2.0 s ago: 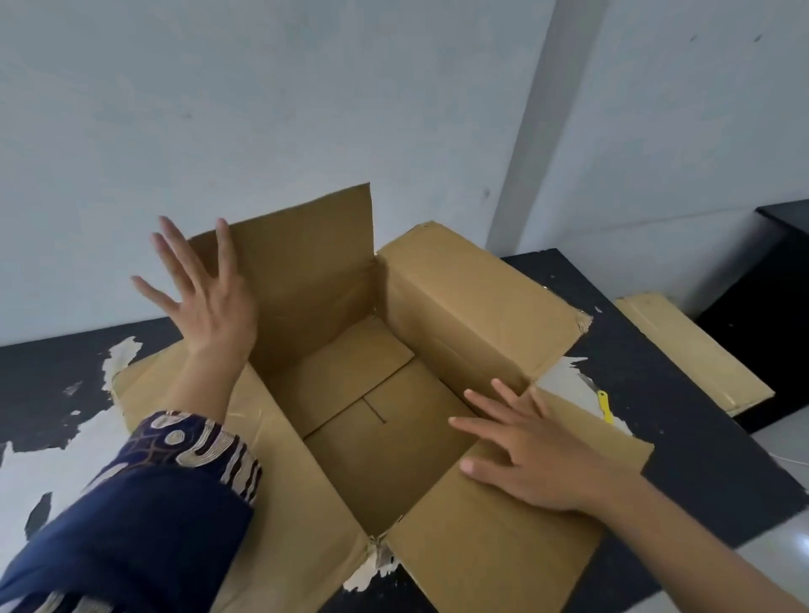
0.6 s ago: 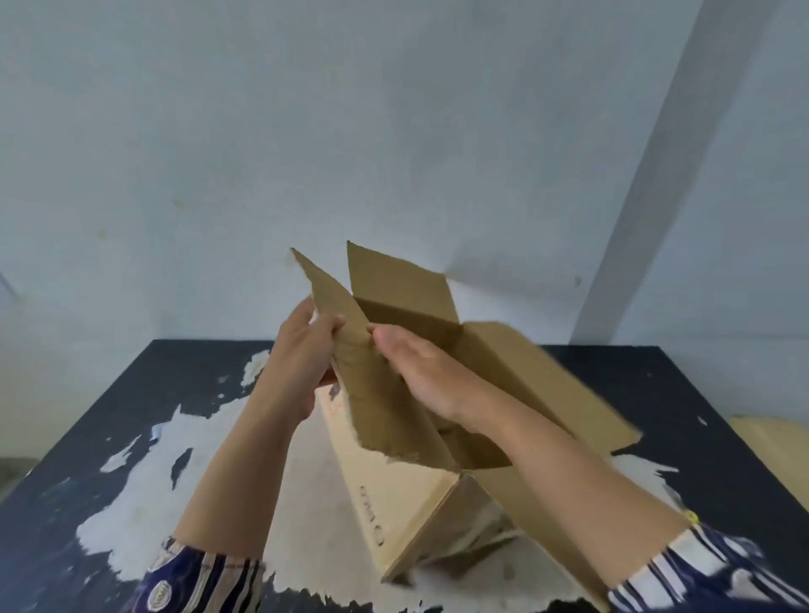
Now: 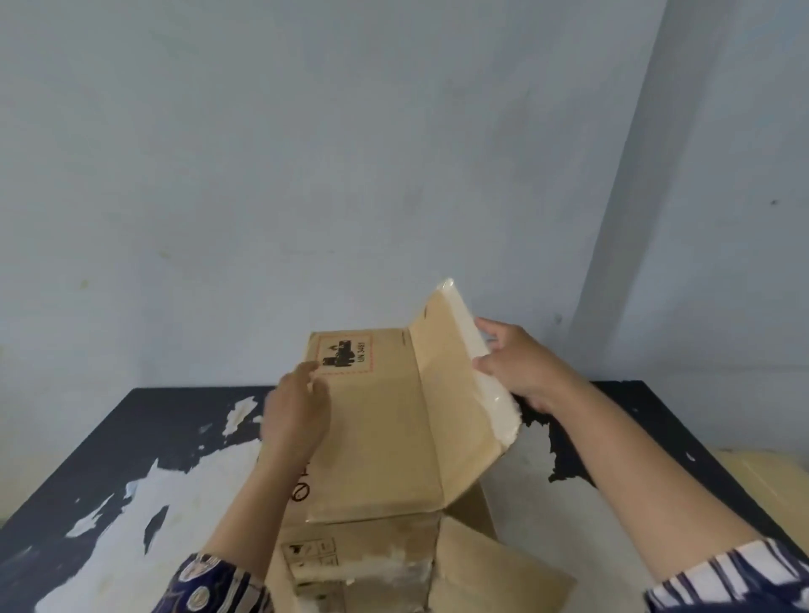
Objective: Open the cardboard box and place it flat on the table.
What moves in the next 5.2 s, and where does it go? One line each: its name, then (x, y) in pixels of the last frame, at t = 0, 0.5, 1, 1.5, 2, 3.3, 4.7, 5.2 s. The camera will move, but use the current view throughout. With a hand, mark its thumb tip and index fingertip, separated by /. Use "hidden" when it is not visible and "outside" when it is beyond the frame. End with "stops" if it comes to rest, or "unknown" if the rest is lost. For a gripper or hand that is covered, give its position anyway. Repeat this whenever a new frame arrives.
cardboard box with red-bordered label: (386, 461) (374, 473) (395, 468) (387, 460) (381, 451) (385, 541) (135, 529) (117, 535)
left hand: (314, 378)/(319, 363) (289, 417)/(261, 451) (340, 346)/(371, 361) (364, 463)/(325, 388) (320, 437)/(320, 374) (304, 521)/(253, 496) (64, 512)/(28, 489) (78, 526)/(79, 494)
right hand: (476, 360)/(473, 316) (453, 347)/(470, 301) (351, 376)/(399, 340) (360, 372)/(401, 315) (449, 382)/(472, 323) (470, 509)/(491, 479) (235, 508)/(279, 477) (156, 550)/(210, 511)

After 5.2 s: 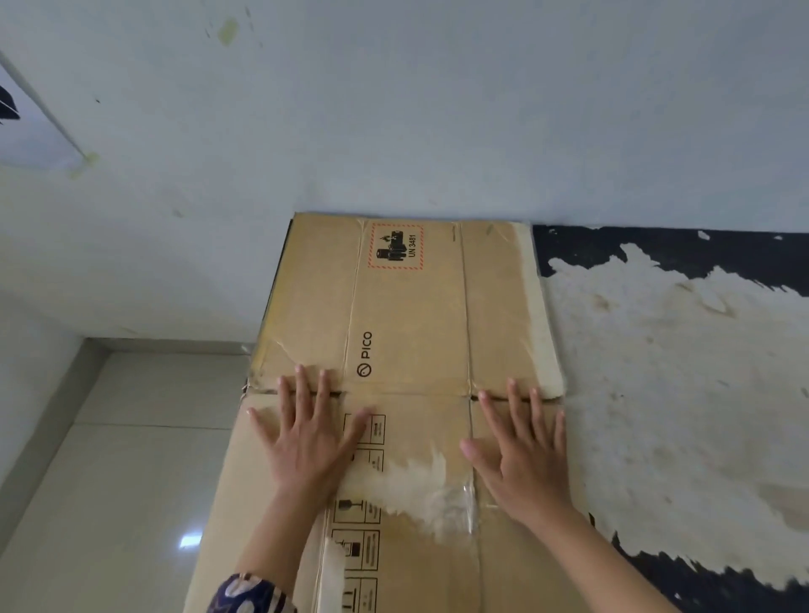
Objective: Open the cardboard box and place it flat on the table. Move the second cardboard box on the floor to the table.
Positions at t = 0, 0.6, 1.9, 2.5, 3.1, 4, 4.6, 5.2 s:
cardboard box with red-bordered label: (404, 411) (464, 361) stops
left hand: (364, 402)/(323, 358) (414, 399)/(382, 347) outside outside outside outside outside outside
right hand: (464, 431)/(485, 382) (552, 426)/(557, 378) outside outside outside outside outside outside

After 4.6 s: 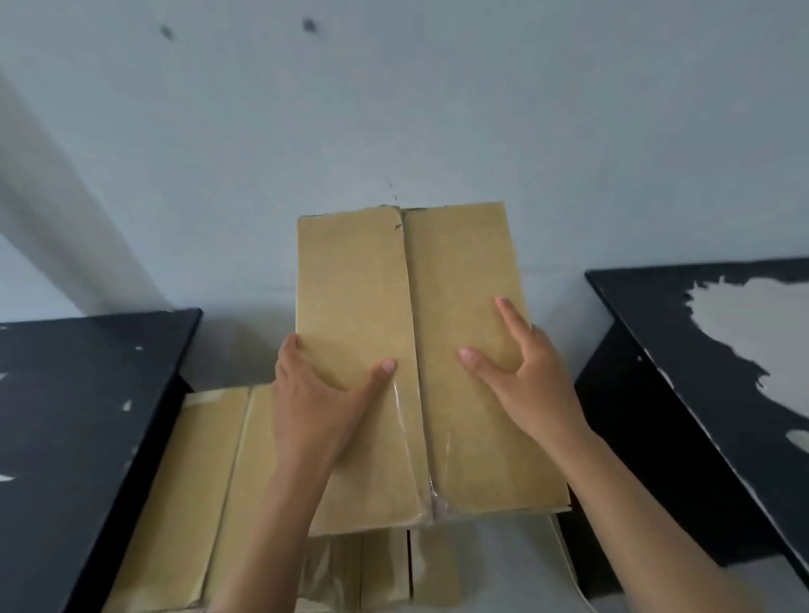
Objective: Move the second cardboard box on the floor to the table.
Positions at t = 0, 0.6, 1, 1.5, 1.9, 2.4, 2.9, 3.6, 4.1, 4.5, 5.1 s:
taped cardboard box with white label: (420, 364) outside outside outside outside outside outside outside outside outside outside
left hand: (392, 358)/(299, 325) outside outside outside outside outside outside outside outside outside outside
right hand: (457, 346)/(498, 284) outside/(42, 233) outside outside outside outside outside outside outside outside outside

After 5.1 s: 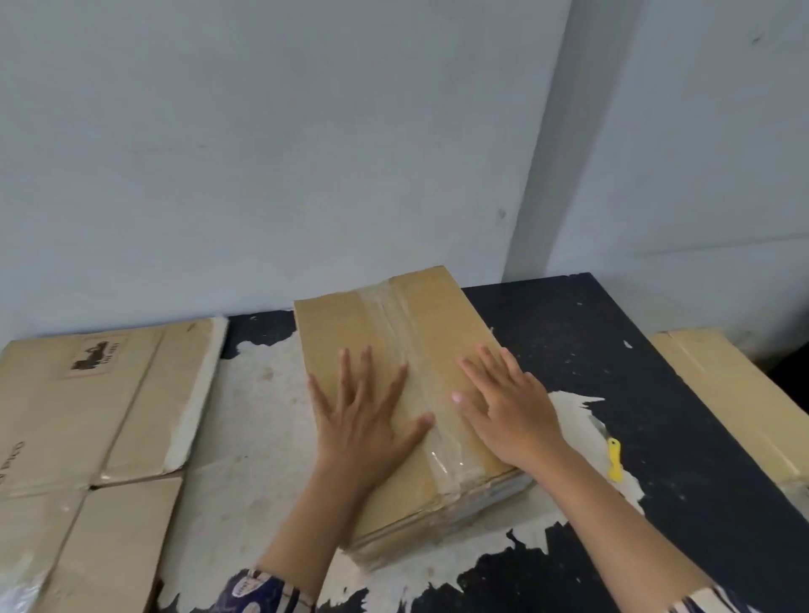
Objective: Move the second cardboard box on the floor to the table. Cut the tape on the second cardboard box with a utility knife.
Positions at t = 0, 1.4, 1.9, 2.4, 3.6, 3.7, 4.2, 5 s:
taped cardboard box with white label: (407, 411) (441, 400) stops
yellow utility knife: (614, 458) (609, 419) (475, 288) (387, 291) hidden hidden (408, 337) (443, 384)
left hand: (432, 416)/(401, 354) (472, 394)/(432, 351) (395, 336)/(381, 311) (366, 310)/(359, 295) (365, 304)/(360, 298) (361, 306)/(360, 296) (363, 307)/(359, 296) (393, 326)/(402, 309)
right hand: (454, 388)/(458, 348) (610, 416)/(599, 413) (479, 285)/(459, 279) (401, 293)/(384, 278) (389, 297)/(385, 307) (391, 305)/(386, 314) (419, 335)/(402, 336) (454, 383)/(438, 383)

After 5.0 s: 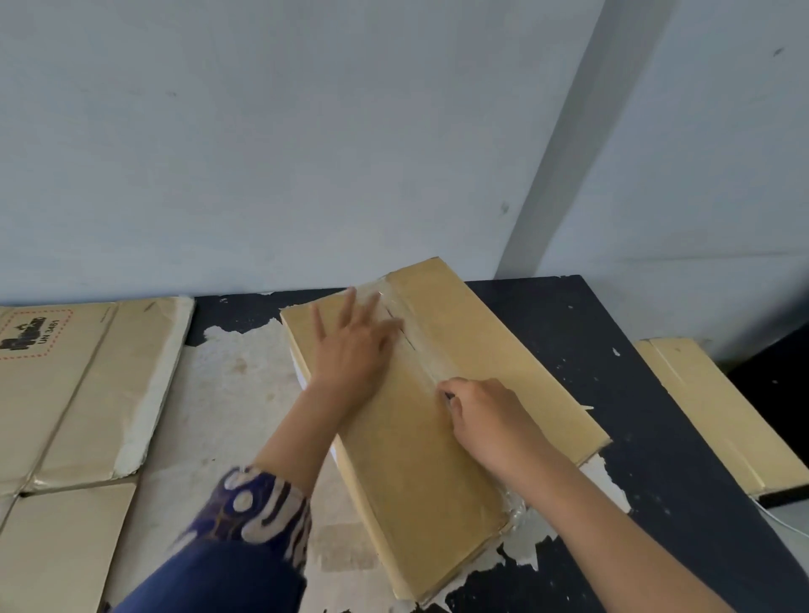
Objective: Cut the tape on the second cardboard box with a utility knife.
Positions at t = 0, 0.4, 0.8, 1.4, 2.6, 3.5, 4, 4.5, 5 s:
taped cardboard box with white label: (436, 411) (436, 411) (436, 411) (431, 415) (386, 392) (377, 373) stops
yellow utility knife: (449, 396) (481, 439) (520, 495) (553, 399) (532, 302) (535, 368) (528, 381) (529, 356) (528, 366)
left hand: (393, 326)/(401, 307) (413, 349)/(419, 323) (413, 350)/(418, 324) (458, 402)/(461, 404) (510, 384)/(503, 376) (489, 337)/(486, 336) (489, 338)/(487, 341) (494, 343)/(493, 349) (495, 340)/(496, 348)
right hand: (460, 395)/(440, 392) (492, 437)/(466, 426) (543, 499)/(502, 461) (546, 406)/(538, 371) (533, 307)/(530, 287) (541, 365)/(521, 348) (536, 378)/(512, 368) (538, 356)/(517, 342) (534, 359)/(507, 350)

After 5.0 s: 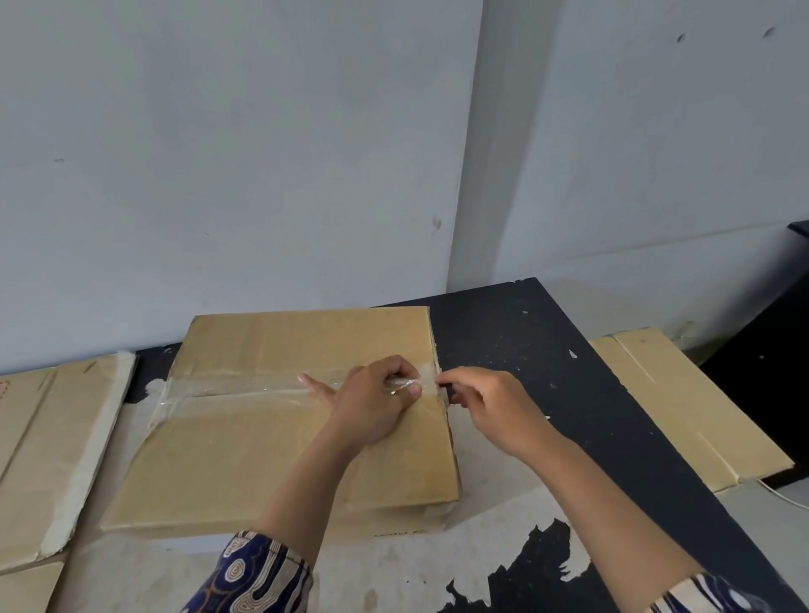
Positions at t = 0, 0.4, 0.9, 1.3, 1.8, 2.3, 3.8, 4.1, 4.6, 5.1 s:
taped cardboard box with white label: (297, 420) (297, 420) (297, 420) (297, 420) (297, 420) (297, 420) (303, 442) (315, 443) (323, 429) (341, 456)
yellow utility knife: (451, 391) (470, 375) (459, 380) (460, 378) (453, 377) (455, 379) (423, 325) (447, 345) (462, 377) (475, 340)
left hand: (413, 369)/(414, 376) (421, 380)/(408, 360) (423, 388)/(381, 322) (417, 375)/(381, 330) (418, 372)/(379, 329) (414, 361)/(378, 389) (385, 417)/(353, 401) (298, 366)/(285, 381) (364, 357)/(331, 341) (386, 424)/(389, 392)
right hand: (456, 383)/(430, 377) (480, 377)/(465, 362) (467, 380)/(452, 365) (465, 378)/(450, 365) (460, 378)/(446, 364) (462, 380)/(448, 367) (425, 324)/(412, 317) (450, 346)/(436, 334) (467, 380)/(449, 365) (480, 344)/(470, 332)

